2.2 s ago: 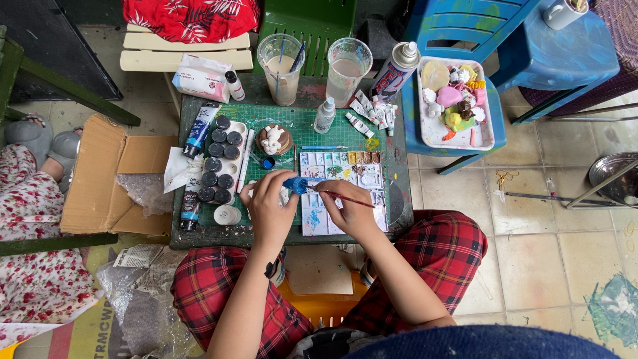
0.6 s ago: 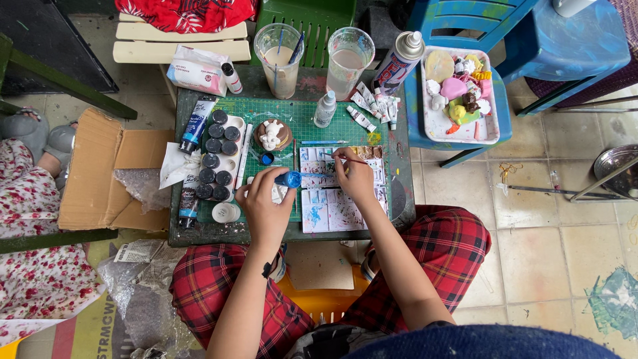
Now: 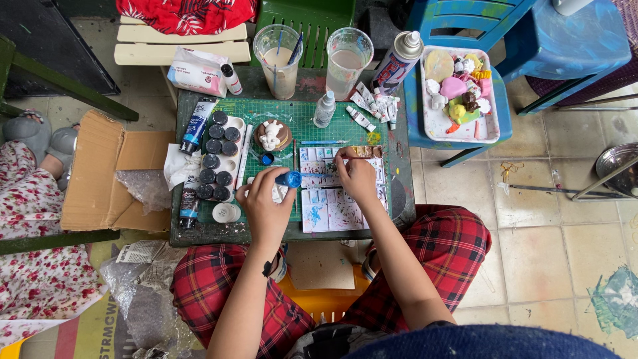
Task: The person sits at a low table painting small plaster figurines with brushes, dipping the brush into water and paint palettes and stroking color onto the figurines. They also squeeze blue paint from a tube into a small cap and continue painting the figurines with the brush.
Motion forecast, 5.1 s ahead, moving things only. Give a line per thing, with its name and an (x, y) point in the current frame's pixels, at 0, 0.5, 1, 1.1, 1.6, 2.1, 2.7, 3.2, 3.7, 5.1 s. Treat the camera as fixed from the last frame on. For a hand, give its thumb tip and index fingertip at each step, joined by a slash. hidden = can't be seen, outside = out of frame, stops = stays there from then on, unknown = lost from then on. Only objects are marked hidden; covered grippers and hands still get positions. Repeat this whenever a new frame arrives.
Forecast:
red-handled paintbrush: (350, 158) (349, 159) (346, 162) (346, 163) (347, 160) (367, 193) (350, 180) (351, 176) (342, 203) (345, 163)
right hand: (338, 157)/(338, 158) (337, 158)/(338, 157) (336, 162)/(336, 158) (335, 164)/(335, 159) (337, 161)/(338, 157) (349, 186)/(353, 184) (334, 178)/(332, 179) (338, 173)/(336, 172) (322, 193)/(324, 191) (338, 163)/(340, 160)

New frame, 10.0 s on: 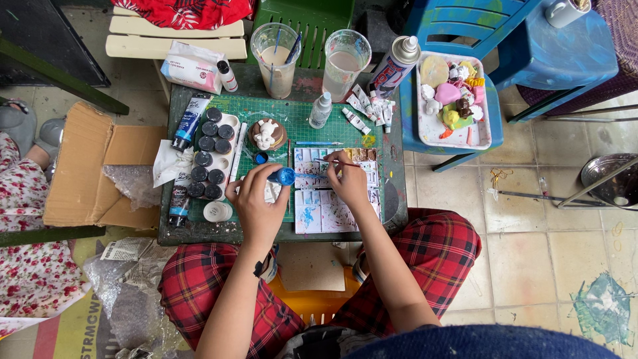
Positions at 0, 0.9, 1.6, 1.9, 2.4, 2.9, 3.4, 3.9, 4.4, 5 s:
red-handled paintbrush: (338, 163) (379, 161) (337, 200) (345, 181) (358, 158) (342, 163) stops
right hand: (331, 162)/(333, 160) (362, 156)/(362, 157) (317, 192)/(319, 191) (337, 174)/(333, 176) (353, 150)/(350, 152) (334, 164)/(335, 161) stops

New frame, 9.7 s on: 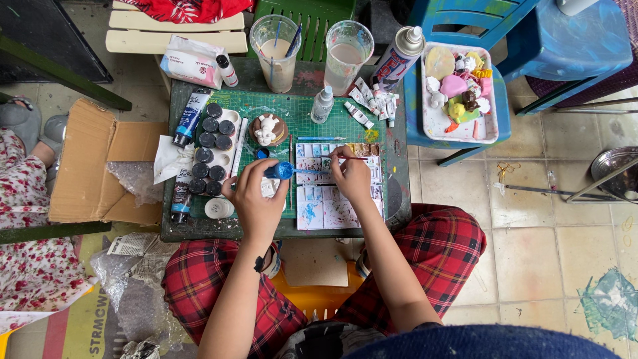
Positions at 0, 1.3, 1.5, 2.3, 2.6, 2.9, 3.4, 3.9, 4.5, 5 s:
red-handled paintbrush: (344, 158) (344, 158) (344, 158) (345, 163) (373, 159) (339, 204) (345, 188) (335, 198) (360, 170) (350, 158)
right hand: (334, 157)/(334, 154) (335, 157)/(335, 153) (335, 157)/(336, 153) (338, 161)/(336, 158) (353, 156)/(353, 157) (316, 196)/(323, 196) (327, 184)/(327, 184) (316, 189)/(316, 187) (349, 168)/(348, 164) (338, 157)/(342, 156)

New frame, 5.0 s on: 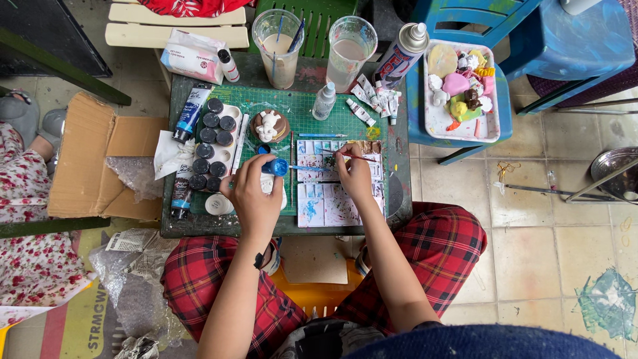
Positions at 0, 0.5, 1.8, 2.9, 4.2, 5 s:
small open jar of blue paint: (275, 168) (278, 168) (279, 168) (278, 168) (278, 168) (230, 156)
left hand: (280, 176)/(271, 158) (283, 177)/(273, 159) (284, 176)/(274, 159) (283, 177)/(274, 159) (283, 176)/(273, 160) (247, 161)/(230, 148)

